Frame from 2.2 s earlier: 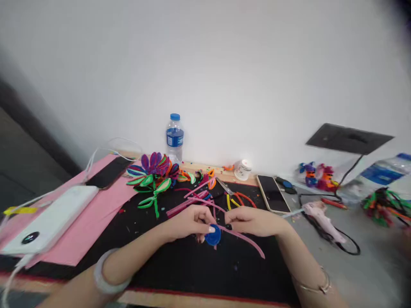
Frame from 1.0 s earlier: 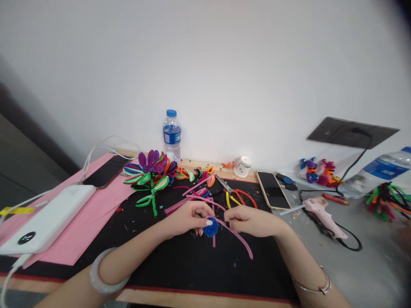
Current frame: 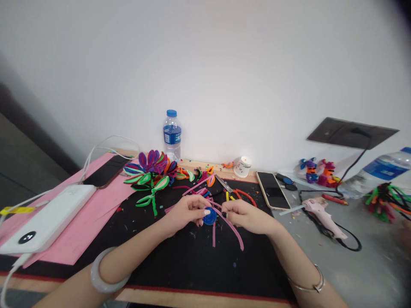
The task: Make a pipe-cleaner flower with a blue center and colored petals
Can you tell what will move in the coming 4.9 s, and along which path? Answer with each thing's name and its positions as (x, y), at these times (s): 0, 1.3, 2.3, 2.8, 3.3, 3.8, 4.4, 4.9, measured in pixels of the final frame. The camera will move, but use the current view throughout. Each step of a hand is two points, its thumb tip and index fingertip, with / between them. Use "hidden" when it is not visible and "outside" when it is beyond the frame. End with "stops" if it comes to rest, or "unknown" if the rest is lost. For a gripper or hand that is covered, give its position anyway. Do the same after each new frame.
blue pipe-cleaner spiral disc: (209, 216) (208, 208) (208, 205) (207, 204) stops
long pink pipe cleaner: (223, 216) (218, 211) (215, 209) (214, 207) stops
left hand: (212, 211)/(211, 208) (207, 204)/(207, 201) (207, 203)/(206, 200) (206, 203)/(205, 199) (206, 201)/(204, 198) stops
right hand: (229, 217)/(232, 222) (221, 209)/(226, 216) (218, 207)/(220, 215) (219, 208)/(216, 213) (220, 209)/(217, 214) (219, 210)/(215, 215) (218, 211)/(217, 214) (216, 209)/(218, 213)

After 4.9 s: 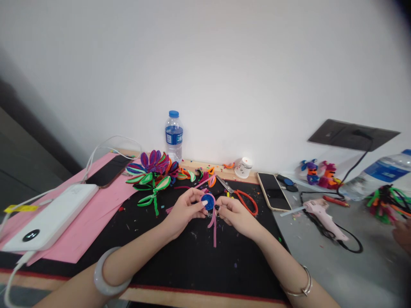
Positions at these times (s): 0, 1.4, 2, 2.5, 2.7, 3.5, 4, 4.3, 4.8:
left hand: (208, 203)/(205, 197) (210, 208)/(210, 201) (210, 209)/(210, 200) (211, 208)/(212, 199) (211, 209)/(212, 195) (212, 209)/(212, 198) (212, 210)/(213, 203) (211, 210)/(212, 201) (210, 208)/(211, 199)

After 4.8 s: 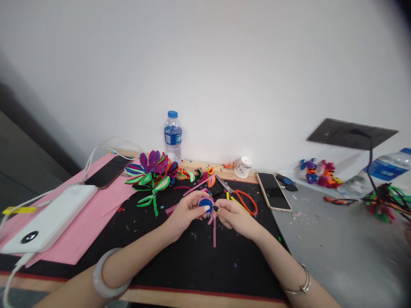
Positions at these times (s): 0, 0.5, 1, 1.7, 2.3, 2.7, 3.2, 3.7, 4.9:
blue pipe-cleaner spiral disc: (205, 206) (204, 205) (204, 204) (206, 207) (207, 212) (208, 218) stops
left hand: (210, 208)/(210, 198) (209, 205)/(209, 197) (208, 205)/(209, 197) (211, 207)/(211, 201) (213, 211)/(209, 204) (213, 216)/(212, 205) (214, 213)/(214, 207) (214, 217)/(214, 205) (214, 217)/(216, 209)
right hand: (215, 208)/(216, 216) (213, 205)/(216, 213) (214, 209)/(215, 216) (219, 215)/(216, 224) (221, 214)/(225, 222) (222, 219)/(223, 228) (220, 217)/(223, 224) stops

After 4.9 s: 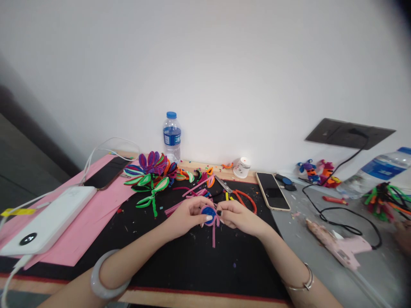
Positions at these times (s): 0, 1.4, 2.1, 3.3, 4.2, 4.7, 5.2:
blue pipe-cleaner spiral disc: (208, 216) (204, 208) (203, 207) (203, 204) (203, 203) (201, 202) (203, 205)
long pink pipe cleaner: (216, 214) (211, 209) (210, 208) (210, 205) stops
left hand: (212, 218)/(214, 209) (210, 209)/(208, 201) (210, 209)/(208, 202) (206, 206)/(206, 198) (206, 205)/(205, 197) (205, 203)/(204, 196) (207, 206)/(207, 199)
right hand: (220, 215)/(221, 221) (216, 211)/(220, 219) (212, 209)/(213, 219) (212, 206)/(214, 215) (216, 206)/(216, 214) (223, 197)/(226, 210) (232, 190)/(234, 203)

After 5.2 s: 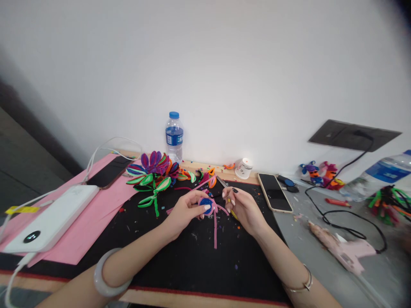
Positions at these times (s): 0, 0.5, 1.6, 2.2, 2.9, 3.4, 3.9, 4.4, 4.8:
right hand: (235, 192)/(236, 204) (240, 189)/(242, 201) (218, 207)/(219, 216) (221, 205)/(221, 212) (219, 207)/(219, 215) (219, 209)/(222, 217) (217, 206)/(218, 217) (216, 210)/(220, 219) (216, 210)/(217, 219)

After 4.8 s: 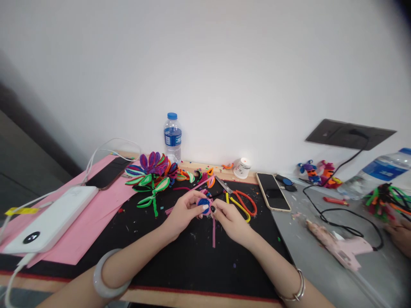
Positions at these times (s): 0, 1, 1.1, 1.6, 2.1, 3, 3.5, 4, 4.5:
blue pipe-cleaner spiral disc: (204, 206) (210, 203) (210, 205) (212, 207) (207, 210) stops
long pink pipe cleaner: (210, 206) (211, 209) (212, 211) stops
left hand: (207, 206)/(207, 200) (209, 211)/(214, 212) (210, 214)/(216, 212) (213, 226)/(218, 204) (209, 213)/(214, 203) (209, 213)/(211, 204) (210, 211)/(211, 203) (210, 210)/(211, 203) (207, 203)/(212, 203)
right hand: (214, 209)/(215, 218) (217, 202)/(217, 206) (217, 204)/(217, 206) (220, 204)/(219, 204) (217, 208)/(215, 209) (218, 206)/(217, 211) (220, 201)/(217, 208) (213, 210)/(214, 211) (215, 211)/(216, 213)

